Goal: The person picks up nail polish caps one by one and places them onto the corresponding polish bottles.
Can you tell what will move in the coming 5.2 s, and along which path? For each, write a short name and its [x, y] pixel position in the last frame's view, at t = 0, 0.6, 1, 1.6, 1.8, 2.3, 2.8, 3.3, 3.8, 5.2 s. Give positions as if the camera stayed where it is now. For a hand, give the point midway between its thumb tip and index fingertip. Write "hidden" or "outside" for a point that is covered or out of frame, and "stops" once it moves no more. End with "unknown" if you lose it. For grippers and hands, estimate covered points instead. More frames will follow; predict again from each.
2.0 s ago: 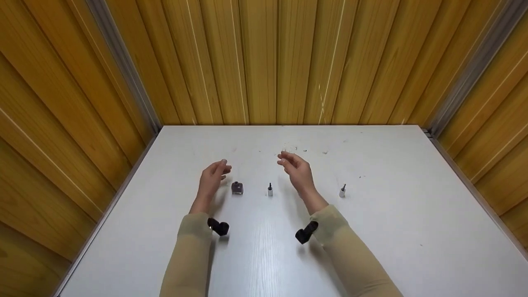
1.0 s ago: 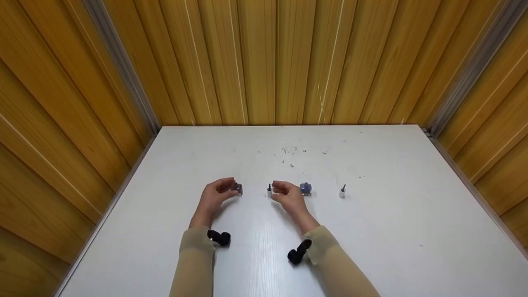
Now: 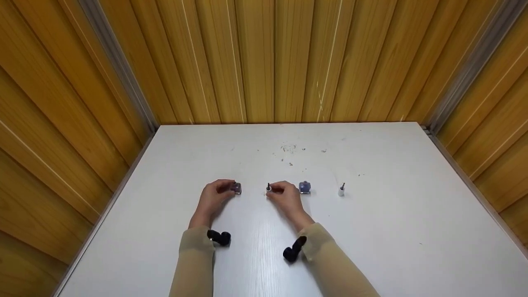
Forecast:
dark mauve nail polish bottle: [236, 189] [238, 187] [251, 190] [263, 195] [263, 196] [264, 197] [265, 197] [267, 199] [269, 202] [271, 203]
white nail polish cap with brush: [269, 191] [271, 189] [274, 188] [281, 189] [282, 188] [283, 189] [282, 191] [279, 194] [274, 194] [272, 194]
left hand: [238, 190] [240, 191] [253, 194] [266, 198] [267, 198] [268, 199] [269, 200] [271, 202] stops
right hand: [272, 193] [274, 193] [277, 193] [284, 192] [285, 191] [286, 192] [284, 194] [281, 197] [277, 196] [275, 192]

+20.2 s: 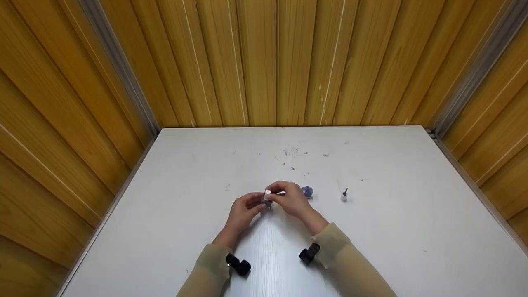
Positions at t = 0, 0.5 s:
left hand: [270, 203] [262, 196]

